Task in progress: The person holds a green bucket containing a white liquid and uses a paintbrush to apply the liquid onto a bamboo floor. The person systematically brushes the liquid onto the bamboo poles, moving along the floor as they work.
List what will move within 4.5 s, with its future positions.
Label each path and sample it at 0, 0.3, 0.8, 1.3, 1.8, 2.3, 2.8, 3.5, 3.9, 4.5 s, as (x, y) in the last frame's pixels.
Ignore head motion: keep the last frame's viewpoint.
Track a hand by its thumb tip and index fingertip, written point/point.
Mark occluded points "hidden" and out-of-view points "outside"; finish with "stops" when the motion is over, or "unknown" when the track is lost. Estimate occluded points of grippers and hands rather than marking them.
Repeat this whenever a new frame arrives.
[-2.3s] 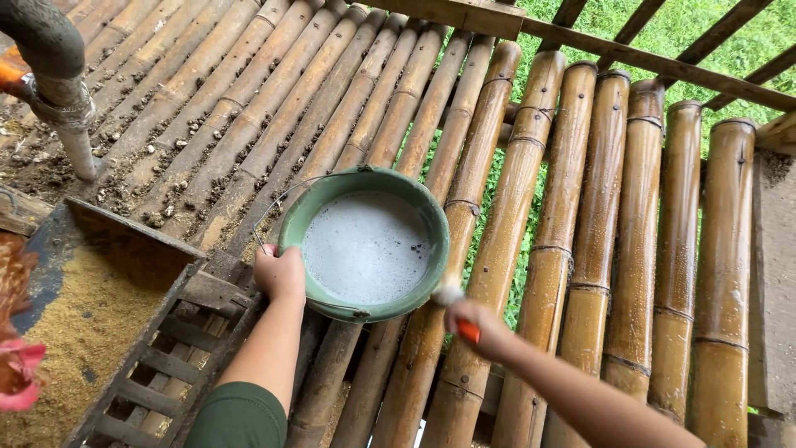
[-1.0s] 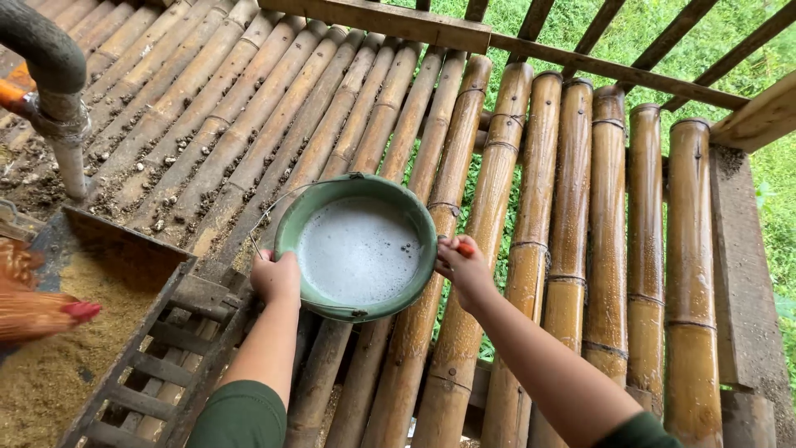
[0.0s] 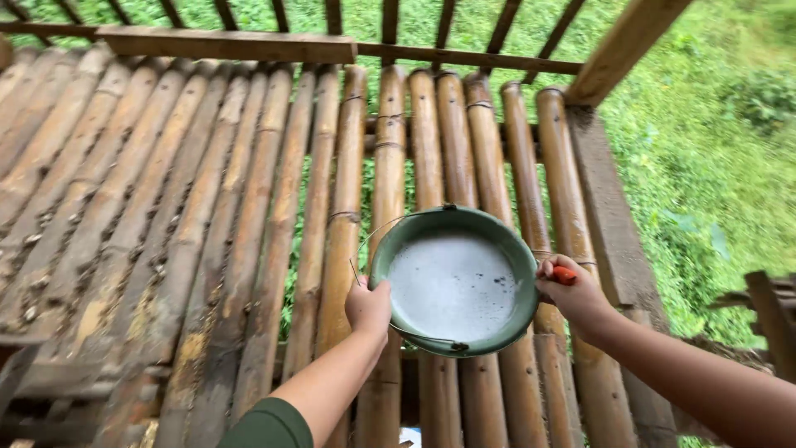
green plastic bucket: (454, 281) (494, 271) (495, 265) (494, 276) (489, 283) (500, 276) (483, 273) (478, 287) (483, 308) (501, 321)
paintbrush with orange handle: (556, 273) (600, 275) (590, 267) (581, 233) (570, 260) (563, 271) (564, 272) (592, 290) (622, 321) (681, 316)
left hand: (384, 288)/(380, 288) (425, 270)/(420, 271) (427, 269)/(426, 266) (432, 291)/(430, 287) (428, 300)/(421, 293) (438, 293)/(430, 291) (446, 312)/(417, 311) (459, 339)/(423, 335) (465, 361)/(433, 356) (477, 366)/(414, 354)
right hand: (535, 284)/(546, 276) (572, 284)/(587, 277) (574, 276)/(580, 270) (586, 256)/(588, 253) (572, 283)/(574, 275) (560, 275)/(559, 264) (563, 282)/(561, 272) (594, 301)/(603, 288) (631, 332)/(640, 318) (705, 331)/(721, 321)

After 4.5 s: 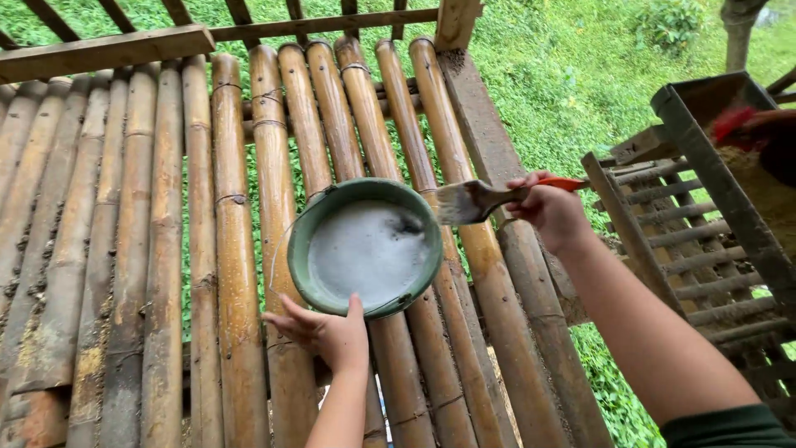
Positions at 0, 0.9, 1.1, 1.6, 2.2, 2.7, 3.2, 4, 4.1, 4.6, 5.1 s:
green plastic bucket: (364, 249) (353, 214) stops
paintbrush with orange handle: (504, 197) (501, 307) (475, 238) (482, 249) (502, 225) (493, 252) (499, 303) (516, 215) (519, 225) (524, 245) (517, 268)
left hand: (353, 297)/(281, 299) (373, 265)/(377, 268) (373, 266)/(376, 267) (373, 265)/(377, 263) (373, 263)/(376, 264) (375, 262)/(376, 263) (374, 264)/(376, 264) (372, 260)/(374, 266) (370, 260)/(373, 266) (368, 262)/(371, 267) (374, 272)/(379, 267)
right hand: (525, 204)/(532, 191) (509, 311)/(503, 323) (487, 241)/(478, 246) (500, 261)/(488, 266) (515, 237)/(515, 226) (510, 256)/(497, 254) (508, 310)/(499, 315) (524, 230)/(531, 217) (522, 234)/(526, 228) (525, 239)/(521, 249) (513, 253)/(511, 266)

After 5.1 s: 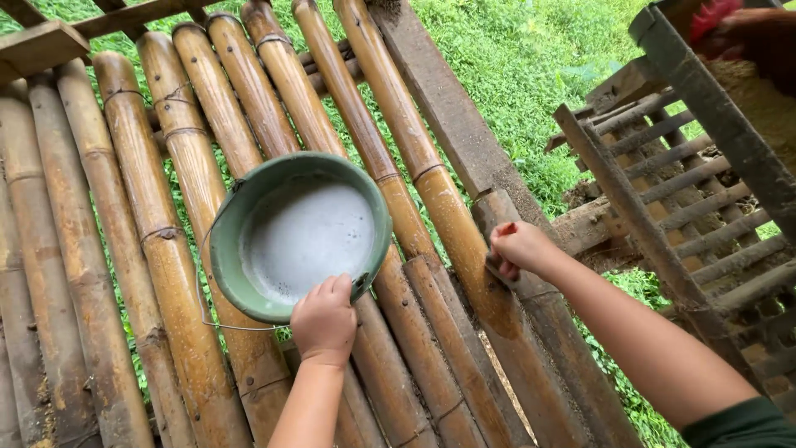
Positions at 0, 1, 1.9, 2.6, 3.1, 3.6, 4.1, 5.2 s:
green plastic bucket: (300, 236) (326, 230) (325, 231) (327, 229) (326, 231) (325, 231) (324, 230) (358, 234)
paintbrush with orange handle: (500, 255) (504, 278) (397, 203) (501, 207) (470, 198) (486, 197) (497, 206) (392, 224)
left hand: (341, 298)/(345, 291) (384, 291)/(378, 280) (374, 277)/(377, 275) (373, 282)/(376, 272) (373, 279)/(377, 277) (371, 280)/(376, 279) (370, 280)/(375, 272) (398, 297)/(402, 285)
right hand: (493, 239)/(493, 254) (503, 271)/(497, 280) (410, 206)/(408, 215) (526, 205)/(517, 203) (487, 211)/(480, 208) (495, 209)/(490, 193) (509, 226)/(505, 208) (415, 231)/(403, 219)

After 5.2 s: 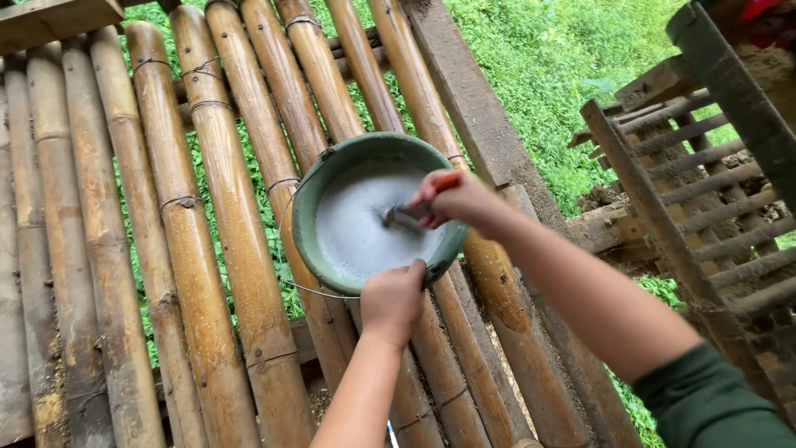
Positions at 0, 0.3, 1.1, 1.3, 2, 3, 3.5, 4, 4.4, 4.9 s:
paintbrush with orange handle: (417, 204) (568, 181) (511, 192) (517, 221) (527, 187) (515, 193) (552, 158) (418, 210) (564, 203) (532, 219)
right hand: (438, 213)/(428, 199) (612, 200)/(613, 179) (516, 201)/(507, 191) (511, 206)/(509, 216) (537, 199)/(527, 200) (529, 202)/(514, 205) (567, 184)/(563, 172) (424, 219)/(417, 218) (579, 199)/(579, 198) (531, 198)/(528, 214)

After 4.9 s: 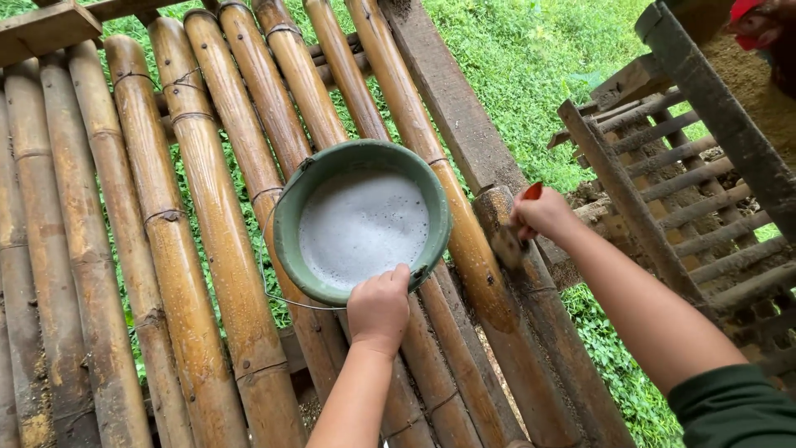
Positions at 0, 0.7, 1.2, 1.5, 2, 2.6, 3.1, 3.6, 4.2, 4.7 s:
paintbrush with orange handle: (517, 224) (518, 189) (524, 222) (515, 210) (512, 187) (512, 187) (506, 185) (510, 192) (494, 191) (498, 202)
right hand: (516, 203)/(514, 218) (527, 176)/(519, 185) (528, 211)/(519, 211) (522, 204)/(517, 203) (520, 180)/(513, 185) (522, 184)/(520, 180) (514, 175)/(506, 178) (522, 185)/(518, 187) (497, 189)/(489, 193) (503, 193)/(494, 199)

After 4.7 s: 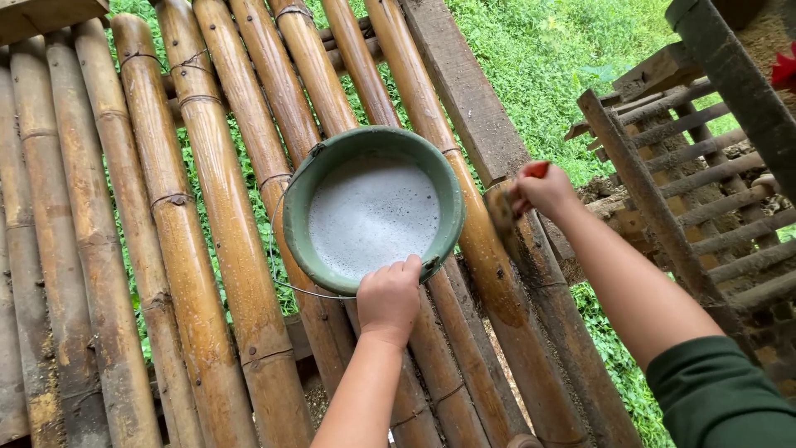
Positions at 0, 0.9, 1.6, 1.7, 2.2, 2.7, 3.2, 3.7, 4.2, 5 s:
paintbrush with orange handle: (515, 193) (544, 195) (556, 222) (544, 196) (551, 222) (549, 216) (545, 202) (542, 217) (527, 207) (528, 184)
right hand: (520, 184)/(511, 190) (551, 185)/(546, 191) (555, 208)/(551, 215) (543, 188)/(541, 193) (556, 214)/(550, 213) (561, 207)/(556, 202) (553, 187)/(549, 191) (550, 209)/(541, 204) (534, 208)/(528, 206) (534, 183)/(532, 179)

